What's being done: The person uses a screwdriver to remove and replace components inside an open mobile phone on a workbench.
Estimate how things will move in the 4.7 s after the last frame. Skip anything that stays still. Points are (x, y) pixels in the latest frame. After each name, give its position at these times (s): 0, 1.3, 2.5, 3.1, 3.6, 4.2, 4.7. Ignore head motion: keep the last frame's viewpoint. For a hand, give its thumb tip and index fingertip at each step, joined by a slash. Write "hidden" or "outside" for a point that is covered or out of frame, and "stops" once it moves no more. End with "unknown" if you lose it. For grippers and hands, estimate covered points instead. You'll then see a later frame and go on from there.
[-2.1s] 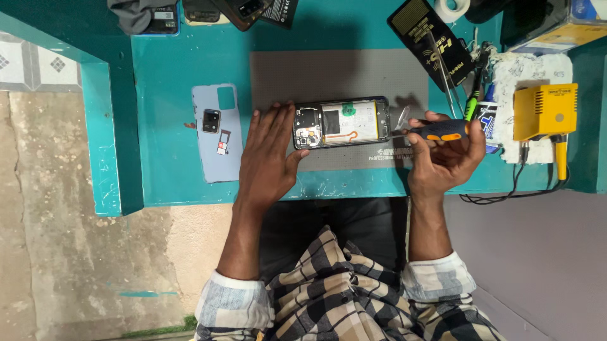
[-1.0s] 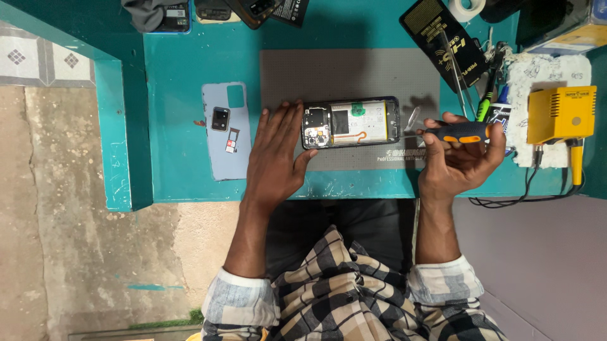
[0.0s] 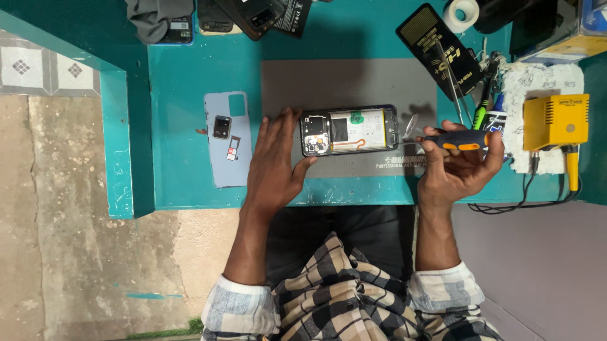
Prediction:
open smartphone: (349, 131) (348, 133) (341, 127) (343, 133) (343, 123) (342, 122) (343, 117)
blue and orange screwdriver: (453, 141) (435, 121) stops
left hand: (317, 158)/(287, 109) (315, 158)/(293, 108) (305, 158)/(286, 109) (297, 151)/(285, 109) (290, 149)/(292, 121) (286, 147)/(289, 121) (285, 146)/(287, 120)
right hand: (428, 140)/(492, 135) (361, 166)/(369, 96) (362, 156)/(348, 100) (362, 162)/(342, 110) (377, 127)/(351, 120) (368, 130)/(353, 126) (377, 123)/(357, 115)

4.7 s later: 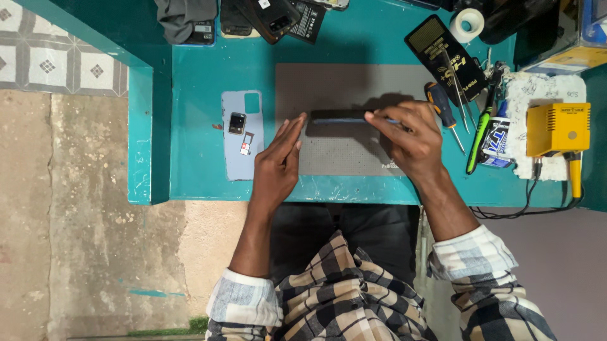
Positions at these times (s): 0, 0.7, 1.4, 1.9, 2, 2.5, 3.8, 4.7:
open smartphone: (356, 117) (357, 117) (358, 115) (359, 112) (359, 113) (377, 90) (354, 120) (354, 120)
left hand: (300, 142)/(304, 118) (300, 142)/(302, 117) (302, 143)/(305, 119) (302, 142)/(305, 119) (303, 142)/(305, 119) (303, 140)/(305, 117) (314, 141)/(309, 140) (311, 121)/(304, 116)
right hand: (387, 123)/(369, 114) (388, 122)/(370, 115) (385, 121)/(372, 113) (388, 121)/(372, 113) (389, 121)/(373, 111) (394, 110)/(408, 81) (335, 141)/(335, 125) (328, 129)/(329, 126)

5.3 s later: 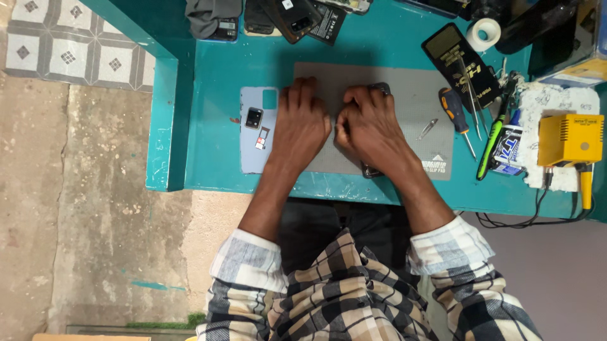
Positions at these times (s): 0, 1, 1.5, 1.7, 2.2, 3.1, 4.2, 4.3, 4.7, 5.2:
open smartphone: (376, 123) (376, 123) (370, 125) (370, 126) (363, 119) (372, 126) (377, 124) (378, 125) (372, 126) (370, 127)
blue and orange screwdriver: (456, 115) (456, 115) (456, 115) (456, 115) (456, 115) hidden (474, 90) (474, 91) (468, 89) (394, 96)
left hand: (325, 113)/(316, 104) (266, 138)/(261, 135) (267, 141)/(264, 134) (326, 163)/(325, 146) (342, 147)/(317, 108) (340, 157)/(328, 106) (344, 157)/(328, 108) stops
right hand: (344, 127)/(347, 121) (276, 137)/(275, 132) (351, 142)/(404, 102) (353, 148)/(405, 105) (367, 149)/(377, 82) (430, 93)/(449, 71) (460, 122)/(471, 107) (470, 120)/(485, 106) (469, 113)/(482, 101) (381, 110)/(425, 66)

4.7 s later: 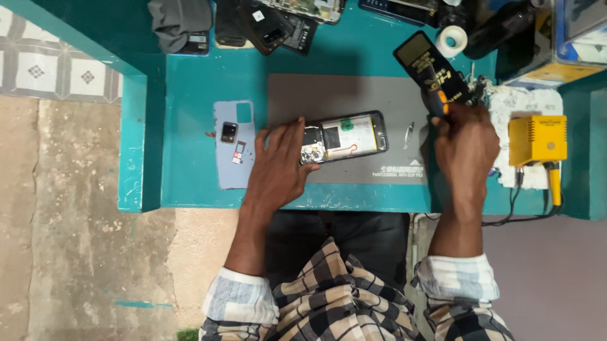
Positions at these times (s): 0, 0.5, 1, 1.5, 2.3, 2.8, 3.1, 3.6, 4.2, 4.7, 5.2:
blue and orange screwdriver: (436, 97) (364, 107) (352, 121) (352, 123) (351, 124) (340, 129) (344, 127) (333, 129) (329, 131) (338, 116) (345, 113)
left hand: (320, 165)/(299, 120) (322, 167)/(301, 119) (324, 168)/(309, 128) (324, 168)/(309, 128) (324, 167)/(308, 127) (321, 168)/(308, 127) (320, 165)/(307, 125) (321, 165)/(306, 128) (322, 164)/(306, 127) (322, 165)/(308, 129) (319, 164)/(310, 134)
right hand: (439, 119)/(450, 107) (352, 121)/(391, 78) (341, 132)/(368, 104) (341, 134)/(367, 106) (338, 135)/(363, 110) (330, 142)/(348, 115) (335, 139)/(350, 109) (342, 141)/(336, 113) (319, 144)/(322, 114) (326, 131)/(334, 90) (338, 131)/(356, 83)

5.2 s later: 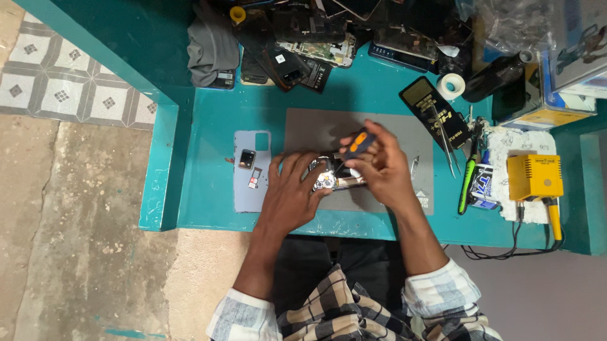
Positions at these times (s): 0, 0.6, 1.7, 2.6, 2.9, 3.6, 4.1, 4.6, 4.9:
blue and orange screwdriver: (355, 148) (396, 140) (414, 137) stops
left hand: (330, 193)/(322, 165) (327, 178)/(330, 172) (325, 175)/(327, 172) (330, 170)/(327, 165) (329, 172)/(328, 164) (326, 173)/(325, 167) (328, 169)/(326, 165) (327, 201)/(305, 137) (326, 199)/(306, 138)
right hand: (349, 163)/(366, 122) (378, 154)/(424, 114) (394, 147)/(450, 116) stops

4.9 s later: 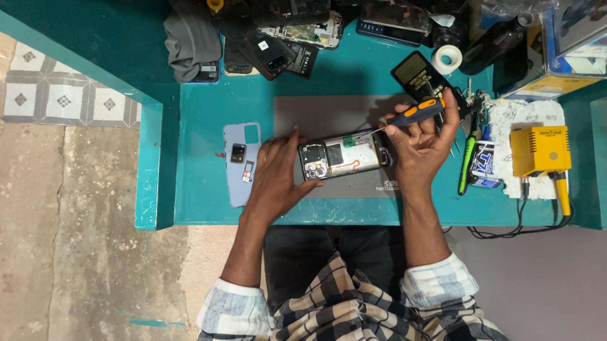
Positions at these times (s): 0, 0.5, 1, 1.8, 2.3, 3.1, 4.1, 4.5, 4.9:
blue and orange screwdriver: (411, 116) (423, 119) (433, 124) (415, 121) (402, 119) (392, 116) (391, 118) (385, 118) (398, 114)
left hand: (321, 187)/(294, 125) (326, 184)/(285, 129) (326, 183)/(287, 132) (322, 181)/(295, 142) stops
right hand: (387, 127)/(446, 92) (399, 129)/(459, 98) (408, 132)/(465, 107) (395, 132)/(436, 106) (396, 130)/(410, 99) (383, 124)/(389, 100) (389, 122)/(391, 102) (377, 131)/(383, 106) (390, 127)/(400, 100)

